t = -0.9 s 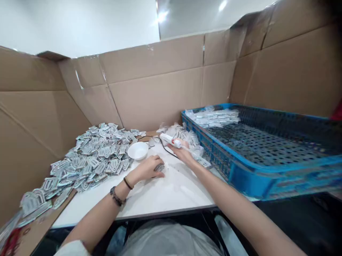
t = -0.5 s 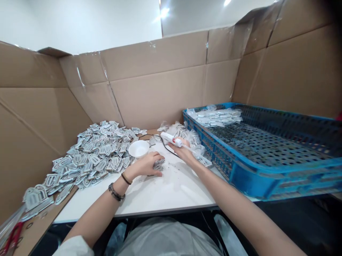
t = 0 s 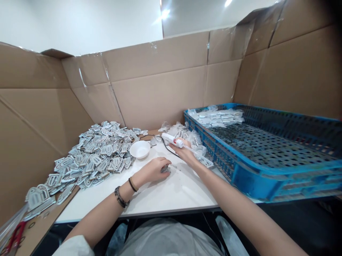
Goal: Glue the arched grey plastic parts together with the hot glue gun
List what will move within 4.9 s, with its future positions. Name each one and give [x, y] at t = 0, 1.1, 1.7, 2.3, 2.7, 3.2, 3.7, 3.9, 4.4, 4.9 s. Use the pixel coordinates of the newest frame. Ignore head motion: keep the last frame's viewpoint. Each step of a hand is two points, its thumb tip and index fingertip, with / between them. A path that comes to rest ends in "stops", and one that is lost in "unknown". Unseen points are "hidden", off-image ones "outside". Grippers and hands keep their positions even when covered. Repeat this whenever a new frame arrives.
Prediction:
arched grey plastic part: [166, 168] [164, 168] [163, 166] [159, 165] stops
arched grey plastic part: [166, 171] [164, 171] [163, 171] [160, 170] [157, 172] stops
left hand: [167, 174]/[171, 166] [169, 176]/[170, 169] [168, 183]/[165, 166] [164, 175]/[162, 169] [142, 154]/[144, 153] [143, 154]/[142, 155] unknown

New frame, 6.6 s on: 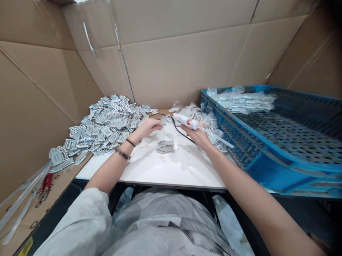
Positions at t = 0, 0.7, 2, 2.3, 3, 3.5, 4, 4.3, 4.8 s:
arched grey plastic part: [166, 143] [166, 143] [166, 143] [166, 143] [166, 143] [168, 143] [165, 131] [163, 132] [163, 129]
left hand: [162, 128]/[162, 130] [170, 138]/[172, 141] [170, 142]/[169, 143] [171, 150]/[171, 147] [167, 147]/[169, 152] [169, 147]/[172, 142] [169, 125]/[166, 128] [167, 124]/[165, 128] [166, 125]/[164, 126]

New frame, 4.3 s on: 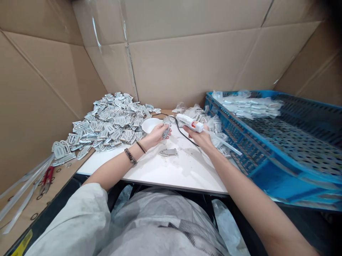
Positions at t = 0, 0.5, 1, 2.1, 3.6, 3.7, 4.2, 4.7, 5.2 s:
arched grey plastic part: [166, 132] [167, 129] [169, 124] [169, 124] [169, 124] [169, 125] [138, 111] hidden hidden
left hand: [171, 124]/[169, 128] [170, 125]/[167, 126] [173, 125]/[172, 123] [170, 128]/[165, 130] [171, 124]/[169, 126] [172, 127]/[169, 130] [138, 110]/[138, 115] [106, 104]/[107, 108] [170, 155]/[171, 149]
right hand: [183, 127]/[189, 129] [182, 130]/[188, 133] [182, 132]/[187, 135] [188, 125]/[193, 130] [183, 133]/[188, 136] [184, 131]/[189, 135] stops

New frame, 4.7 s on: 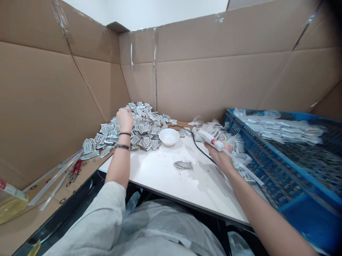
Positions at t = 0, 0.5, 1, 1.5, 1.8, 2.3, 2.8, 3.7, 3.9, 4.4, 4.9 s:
white hot glue gun: [211, 141] [210, 139] [211, 140] [204, 143] [204, 143] [206, 143] [214, 139] [204, 143] [204, 143] [205, 143] [213, 139]
arched grey plastic part: [183, 165] [187, 163] [189, 152] [183, 137] [185, 136] [185, 137] [187, 136] [186, 135] [186, 135] [185, 136] [176, 129]
left hand: [132, 111]/[132, 115] [185, 168]/[187, 161] [193, 156]/[186, 155] [190, 138]/[187, 138] [191, 139]/[188, 137] [191, 139]/[188, 138] [188, 144]/[185, 144] [187, 135]/[183, 137] [187, 136]/[183, 137] [187, 136]/[183, 139] [175, 131]/[173, 135]
right hand: [205, 143]/[210, 149] [205, 142]/[209, 149] [205, 142]/[210, 149] [198, 146]/[203, 151] [199, 146]/[204, 151] [200, 146]/[205, 151] [207, 141]/[210, 147] [198, 146]/[204, 151] [199, 147]/[204, 151] [200, 147]/[204, 151] [206, 141]/[210, 149]

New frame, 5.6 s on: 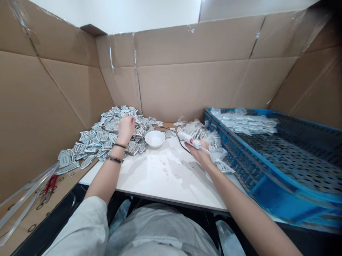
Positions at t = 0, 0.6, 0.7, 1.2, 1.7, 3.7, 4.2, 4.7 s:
white hot glue gun: [190, 140] [190, 140] [189, 140] [189, 140] [190, 140] [215, 128] [217, 128] [210, 130]
left hand: [135, 120]/[136, 122] [147, 129]/[148, 131] [138, 127]/[141, 129] [144, 139]/[142, 133] [146, 137]/[146, 133] [191, 156]/[189, 157] [192, 148]/[190, 147] [142, 127]/[140, 129]
right hand: [185, 142]/[190, 149] [185, 142]/[190, 148] [185, 143]/[190, 148] [185, 143]/[190, 149] [185, 143]/[190, 149] [206, 127]/[205, 132] [210, 127]/[209, 131] [205, 129]/[204, 133]

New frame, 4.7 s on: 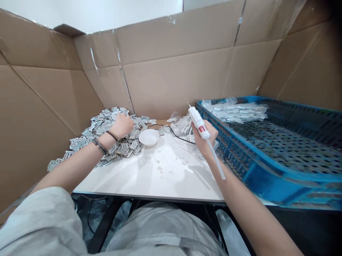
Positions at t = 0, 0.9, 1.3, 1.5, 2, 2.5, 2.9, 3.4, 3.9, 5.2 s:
white hot glue gun: [199, 124] [196, 124] [196, 124] [195, 125] [195, 126] [194, 126] stops
left hand: [133, 128]/[131, 130] [133, 127]/[140, 127] [142, 117]/[136, 104] [153, 127]/[150, 135] [114, 126]/[112, 129] [114, 118]/[114, 111] [105, 124]/[101, 129] [96, 132]/[92, 134] [96, 125]/[100, 125] [99, 134]/[101, 133]
right hand: [194, 123]/[195, 127] [191, 125]/[194, 132] [190, 125]/[194, 133] [190, 126]/[193, 133] [190, 126]/[193, 133] [189, 127]/[193, 134] [188, 127]/[193, 134] [187, 127]/[193, 135] stops

